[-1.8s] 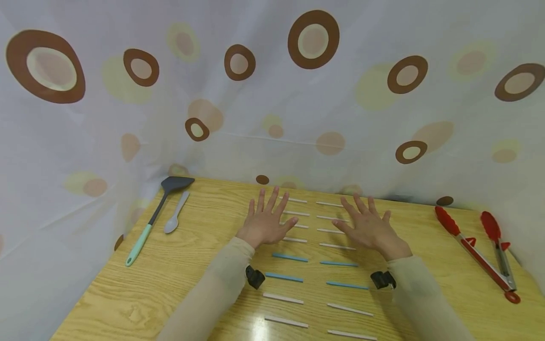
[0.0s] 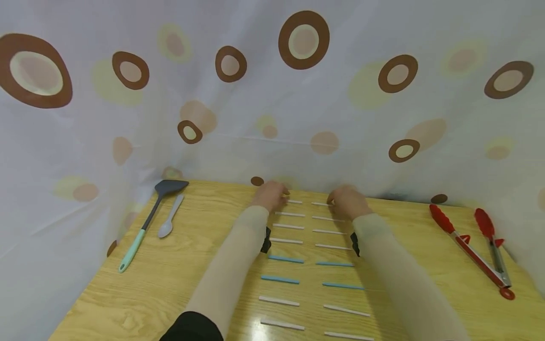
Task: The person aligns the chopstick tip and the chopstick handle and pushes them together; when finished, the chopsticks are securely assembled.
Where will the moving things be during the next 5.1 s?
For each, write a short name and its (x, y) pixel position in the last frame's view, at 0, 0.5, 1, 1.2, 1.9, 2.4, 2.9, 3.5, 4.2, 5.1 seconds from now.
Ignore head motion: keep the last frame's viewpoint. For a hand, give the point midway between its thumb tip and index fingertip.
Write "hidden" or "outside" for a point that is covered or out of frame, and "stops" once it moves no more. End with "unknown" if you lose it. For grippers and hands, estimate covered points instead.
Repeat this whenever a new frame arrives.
pale chopstick handle: (290, 201) (288, 201) (288, 199) (289, 193) (294, 202) (298, 211) (299, 216) (301, 218) (302, 223) (305, 222)
pale chopstick tip: (325, 205) (325, 204) (323, 203) (324, 200) (328, 207) (331, 218) (329, 218) (330, 221) stops
left hand: (295, 196) (293, 202) (290, 197) (291, 194) (293, 204) (298, 213) (300, 218) (301, 219) (305, 222) (306, 221)
right hand: (333, 204) (333, 204) (338, 200) (339, 201) (339, 211) (345, 221) (341, 222) (343, 225) (341, 228) (340, 222)

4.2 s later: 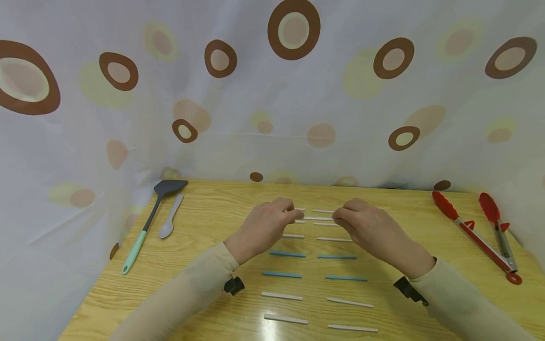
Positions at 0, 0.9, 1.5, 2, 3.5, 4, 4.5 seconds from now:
pale chopstick handle: (300, 218) (302, 217) (300, 215) (299, 221) (209, 230) (197, 236) (194, 237)
pale chopstick tip: (327, 219) (325, 217) (321, 216) (324, 212) (222, 202) (210, 208) (207, 210)
left hand: (303, 217) (304, 215) (299, 214) (306, 221) (224, 218) (214, 220) (212, 221)
right hand: (340, 221) (339, 215) (333, 213) (325, 212) (329, 209) stops

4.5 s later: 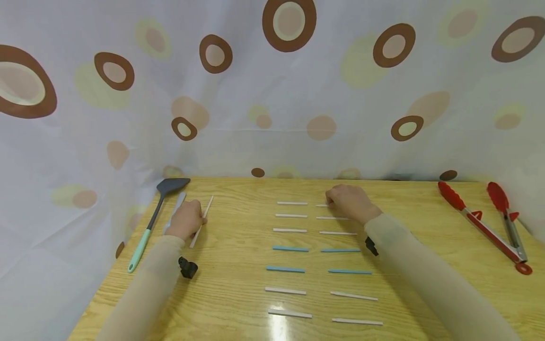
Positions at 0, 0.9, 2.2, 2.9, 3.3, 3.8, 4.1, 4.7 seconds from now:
pale chopstick tip: (327, 206) (322, 203) (322, 201) (323, 195) (320, 196) stops
left hand: (214, 218) (269, 201) (295, 192) (302, 195) stops

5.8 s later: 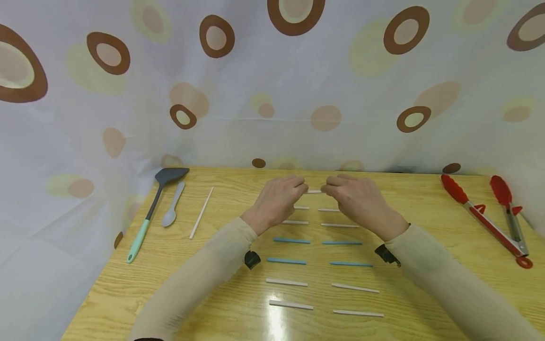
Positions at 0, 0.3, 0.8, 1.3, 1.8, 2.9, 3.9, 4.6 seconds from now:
pale chopstick handle: (305, 191) (304, 194) (302, 198) (300, 206) (256, 201) (214, 224) (209, 223) (209, 224)
pale chopstick tip: (322, 192) (321, 194) (325, 194) (320, 195) (274, 181) (225, 195) (219, 195) (218, 197)
left hand: (303, 192) (302, 194) (306, 199) (305, 204) (271, 198) (232, 205) (226, 202) (277, 199)
right hand: (331, 190) (331, 191) (329, 195) (318, 197) (330, 196) (335, 208) (337, 210) (331, 202)

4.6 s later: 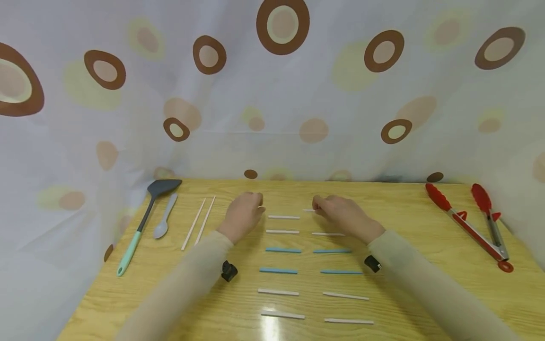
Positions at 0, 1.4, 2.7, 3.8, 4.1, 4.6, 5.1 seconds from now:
pale chopstick handle: (284, 217) (282, 208) stops
pale chopstick tip: (316, 210) (314, 211) (309, 204) (305, 209) stops
left hand: (269, 208) (286, 208) stops

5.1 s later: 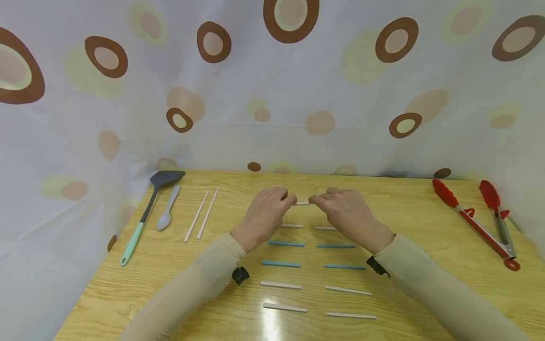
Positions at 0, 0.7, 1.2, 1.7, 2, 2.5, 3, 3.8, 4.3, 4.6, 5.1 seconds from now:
pale chopstick handle: (293, 204) (291, 207) (292, 210) (268, 206) (246, 208) (222, 227) (216, 228) (214, 227) (214, 227) (214, 228) hidden
pale chopstick tip: (313, 203) (311, 204) (310, 202) (290, 191) (263, 189) (236, 195) (227, 197) (224, 200) (225, 200) (225, 199) hidden
left hand: (294, 203) (295, 207) (303, 211) (283, 204) (260, 205) (238, 204) (232, 205) (230, 206) (230, 207) (231, 206) (243, 202)
right hand: (324, 200) (321, 204) (314, 205) (320, 203) (326, 212) (328, 221) stops

